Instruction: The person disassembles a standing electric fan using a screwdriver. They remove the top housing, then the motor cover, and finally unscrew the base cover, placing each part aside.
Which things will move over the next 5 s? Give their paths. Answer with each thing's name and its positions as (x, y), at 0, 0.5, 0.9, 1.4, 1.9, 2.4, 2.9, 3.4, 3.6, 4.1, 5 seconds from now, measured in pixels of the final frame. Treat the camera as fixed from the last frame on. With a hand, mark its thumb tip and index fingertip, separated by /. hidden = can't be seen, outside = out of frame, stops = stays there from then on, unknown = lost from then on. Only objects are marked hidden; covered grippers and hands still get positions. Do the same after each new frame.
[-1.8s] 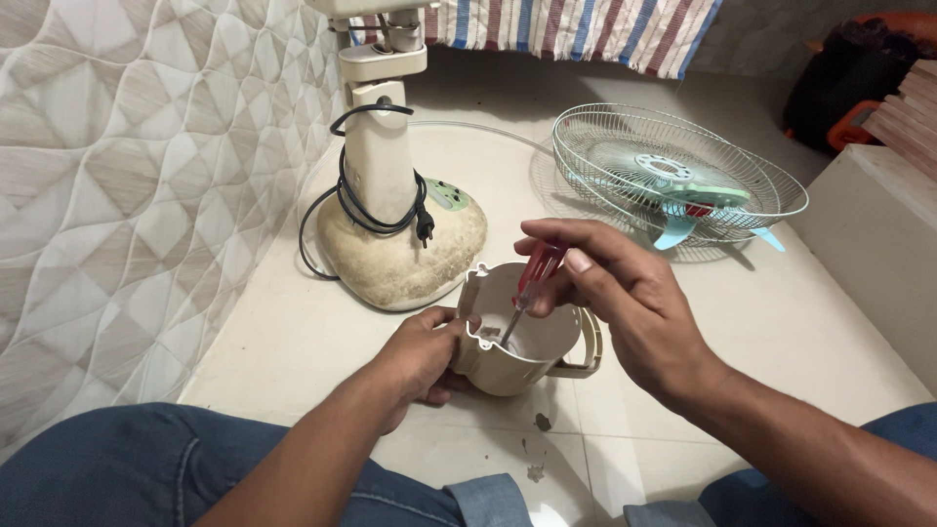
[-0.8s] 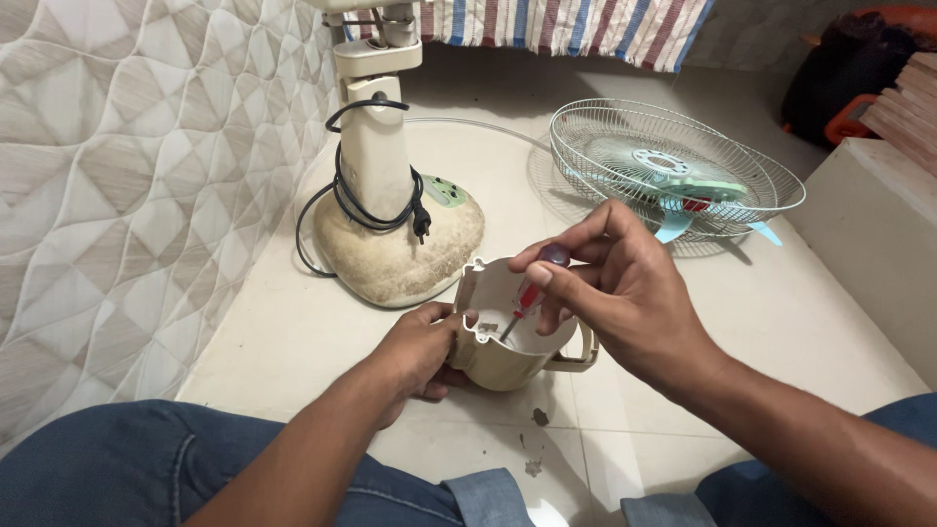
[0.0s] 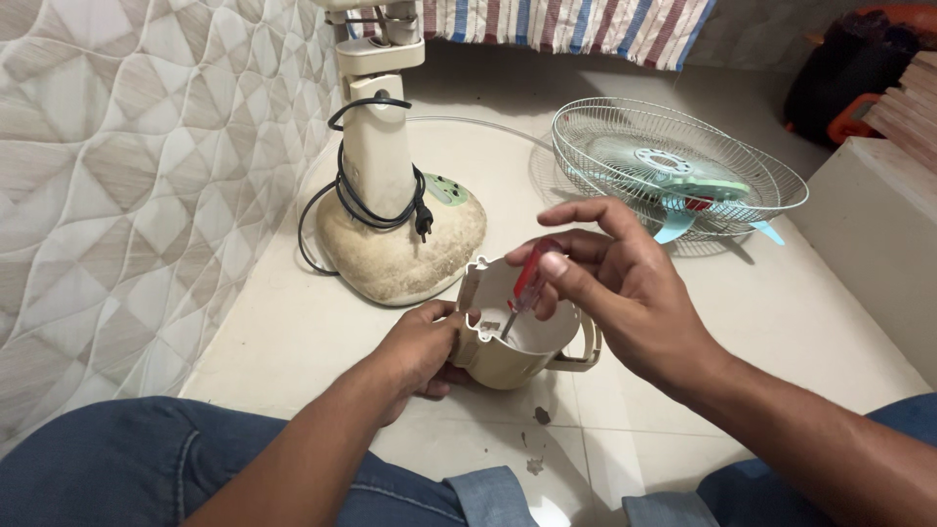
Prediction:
red-handled screwdriver: (524, 291) (524, 291) (527, 289) (525, 297) (531, 284) (530, 281) (533, 284) (556, 250) (626, 222) (562, 280) (687, 335)
cream motor cover with handle: (517, 324) (516, 321) (517, 323) (517, 323) (517, 321) (514, 317) (514, 318) (505, 304) (508, 298) (505, 285) (531, 347)
left hand: (476, 313)/(471, 322) (476, 312)/(472, 322) (475, 311)/(470, 321) (476, 310)/(474, 322) (475, 310)/(475, 321) (474, 308)/(474, 322) (474, 310)/(474, 321) (462, 297)/(460, 306) (462, 294)/(451, 292) (472, 275)/(450, 272) (527, 325)/(500, 317)
right hand: (553, 263)/(547, 227) (543, 269)/(547, 244) (564, 251)/(544, 230) (544, 264)/(550, 240) (556, 250)/(551, 220) (553, 246)/(541, 224) (553, 245)/(549, 221) (606, 210)/(598, 180) (698, 162)/(679, 142) (550, 295)/(533, 277) (571, 377)/(564, 366)

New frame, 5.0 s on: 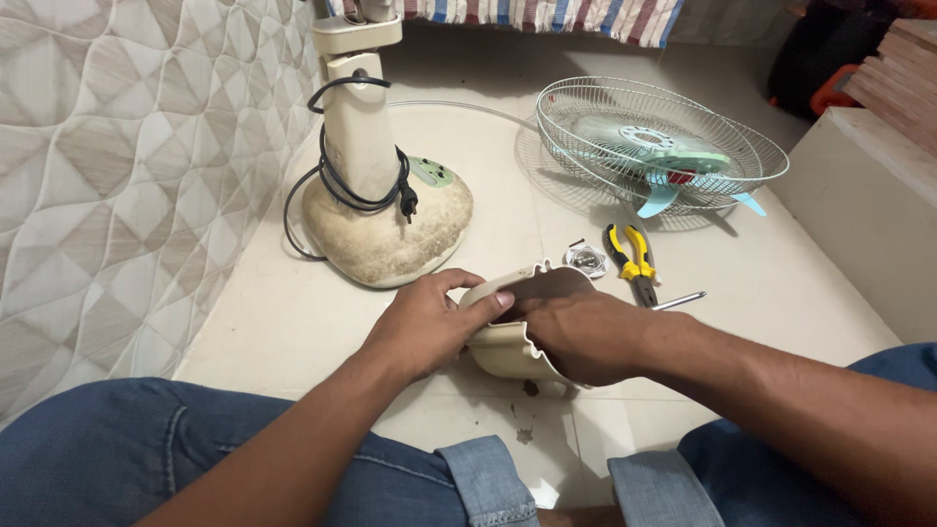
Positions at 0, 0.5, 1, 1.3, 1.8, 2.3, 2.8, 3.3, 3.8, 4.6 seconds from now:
red-handled screwdriver: (668, 303) (671, 305) (676, 305) (694, 306) (624, 224) (616, 249) (611, 304) (600, 242) (597, 249) (617, 300)
cream motor cover with handle: (515, 322) (515, 322) (516, 321) (513, 321) (483, 275) (480, 275) (492, 249) (482, 281) (487, 292) (502, 301)
left hand: (509, 298)/(484, 294) (511, 300)/(484, 293) (510, 301)/(485, 296) (505, 299)/(481, 295) (448, 262)/(424, 274) (441, 265)/(422, 276) (435, 250)/(441, 258) (403, 246)/(433, 270) (413, 258)/(435, 268) (424, 246)/(433, 251)
right hand: (556, 350)/(549, 340) (556, 345)/(548, 341) (548, 347)/(548, 345) (546, 346)/(543, 344) (604, 253)/(588, 217) (601, 274)/(596, 252) (546, 223)/(541, 253) (537, 253)/(529, 199) (564, 262)/(531, 210) (556, 239)/(549, 260)

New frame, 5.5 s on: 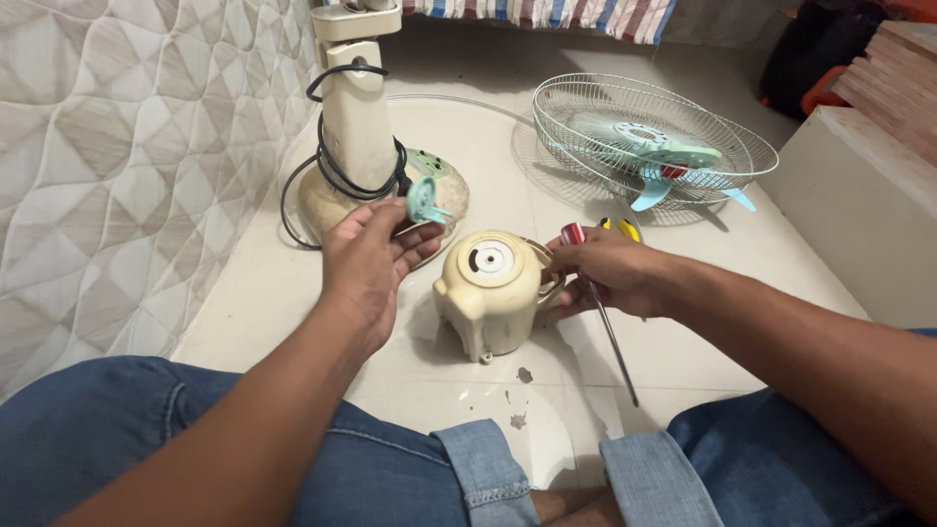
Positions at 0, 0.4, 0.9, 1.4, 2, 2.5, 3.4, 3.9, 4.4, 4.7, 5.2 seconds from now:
red-handled screwdriver: (597, 300) (588, 211) (548, 225) (546, 227) (541, 230) (546, 224) (600, 255) (646, 282) (610, 237) (564, 208) (558, 209)
cream motor cover with handle: (492, 291) (509, 301) stops
small teal knob: (426, 203) (430, 204) (487, 214) (486, 223) (486, 235) (485, 230) (461, 217) (449, 220) (455, 212) (463, 210) (474, 212)
small white ring: hidden hidden hidden hidden hidden hidden (533, 188) (591, 245) hidden hidden hidden
left hand: (398, 200)/(411, 204) (407, 212)/(429, 215) (466, 225)/(480, 233) (469, 216)/(477, 209) (490, 240)/(491, 223) (481, 232)/(495, 226) (449, 217)/(461, 211) (431, 212)/(442, 223) (451, 223)/(449, 204) (461, 222)/(454, 202) (471, 232)/(460, 199)
right hand: (550, 264)/(543, 264) (536, 207)/(541, 206) (485, 249)/(490, 202) (491, 256)/(489, 208) (494, 267)/(498, 222) (491, 253)/(495, 222) (551, 190)/(549, 197) (603, 236)/(605, 248) (556, 209)/(557, 213) (503, 220)/(507, 207) (498, 227)/(504, 202)

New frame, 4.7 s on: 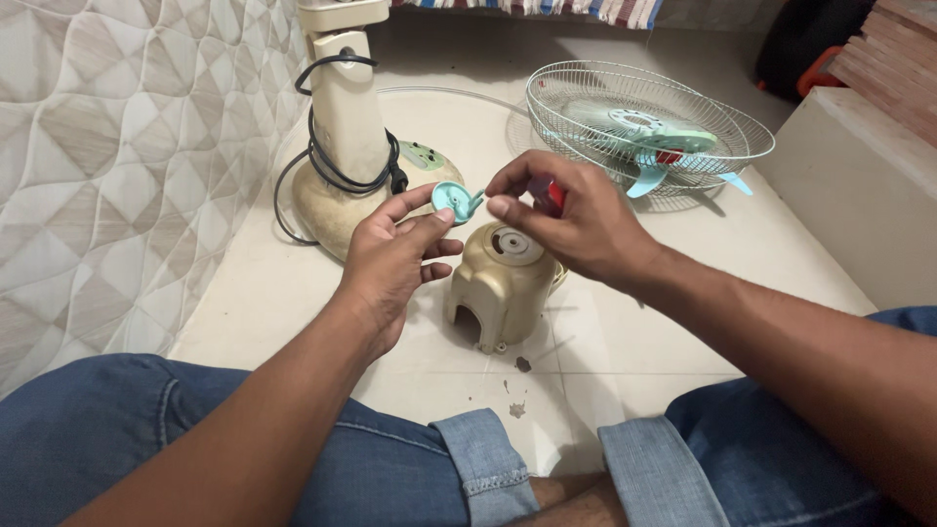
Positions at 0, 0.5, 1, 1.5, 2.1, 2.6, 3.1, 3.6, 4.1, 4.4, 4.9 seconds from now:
red-handled screwdriver: (556, 198) (550, 199) (548, 203) (644, 229) (650, 262) (607, 268) (585, 271) (590, 264) (587, 261) (616, 242) (677, 203)
cream motor cover with handle: (504, 284) (504, 284) (504, 284) (504, 284) (510, 283) (465, 246) (467, 232) (472, 230) (469, 233) (536, 138) (722, 103)
small teal knob: (454, 202) (465, 204) (465, 208) (560, 186) (589, 237) hidden hidden hidden hidden (584, 239) (584, 239)
left hand: (452, 215)/(445, 194) (463, 224)/(451, 191) (461, 223)/(454, 195) (426, 221)/(434, 222) (525, 318)/(455, 239) (422, 218)/(437, 253) (398, 231)/(450, 265) (405, 219)/(466, 259) (406, 217)/(457, 251) (400, 215)/(431, 246) (369, 220)/(395, 235)
right hand: (495, 211)/(498, 198) (490, 219)/(495, 192) (487, 222)/(492, 197) (579, 187)/(593, 185) (586, 221)/(606, 218) (543, 225)/(540, 223) (527, 203)/(527, 232) (529, 196)/(532, 226) (527, 195)/(532, 226) (595, 154)/(584, 178) (694, 129)/(693, 127)

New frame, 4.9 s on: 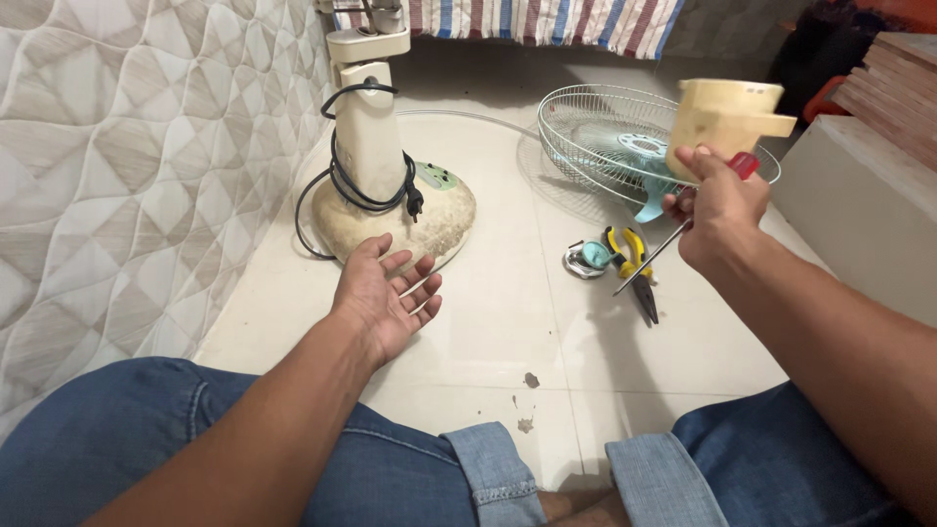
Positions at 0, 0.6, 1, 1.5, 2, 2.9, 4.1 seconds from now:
red-handled screwdriver: (685, 222) (608, 193) (574, 204) (553, 205) (556, 214) (549, 229) (568, 244)
cream motor cover with handle: (725, 129) (697, 99) stops
fan body with teal-bottomed base and cord: (378, 177) (378, 177) (378, 177) (378, 177) (378, 177) (381, 175) (400, 219)
left hand: (387, 237)/(411, 252) (386, 241)/(410, 254) (383, 213)/(416, 229) (413, 214)/(438, 228) (387, 225)/(393, 239) (406, 143)/(328, 143) (406, 220)/(353, 188)
right hand: (700, 151)/(699, 150) (694, 160)/(610, 205) (591, 190)/(580, 196) (569, 198)/(552, 195) (560, 198)/(551, 210) (554, 212)/(541, 223) (552, 247)/(551, 244)

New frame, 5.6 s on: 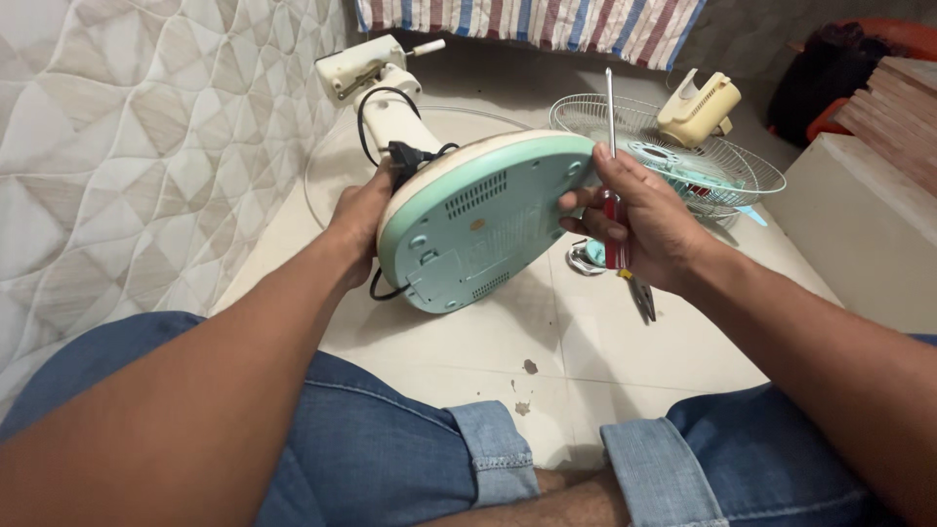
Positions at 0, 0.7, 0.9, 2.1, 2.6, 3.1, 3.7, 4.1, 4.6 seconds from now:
red-handled screwdriver: (613, 183) (600, 195) (599, 197) (578, 223) (495, 273) (468, 243) (487, 238) (493, 243) (473, 224)
fan body with teal-bottomed base and cord: (461, 205) (474, 207) (475, 206) (477, 178) (476, 157) (487, 142) (485, 150) (493, 139) (493, 139)
left hand: (397, 153)/(422, 195) (391, 156)/(422, 186) (392, 166)/(420, 186) (432, 206)/(383, 178) (421, 217)/(396, 182) (443, 203)/(415, 165) (440, 211)/(409, 170) (460, 198)/(469, 220) (458, 201)/(467, 216)
right hand: (601, 148)/(579, 167) (593, 163)/(574, 187) (592, 171)/(572, 192) (573, 213)/(565, 203) (495, 264)/(482, 263) (463, 222)/(447, 235) (494, 223)/(468, 234) (480, 220)/(471, 226) (496, 221)/(460, 254)

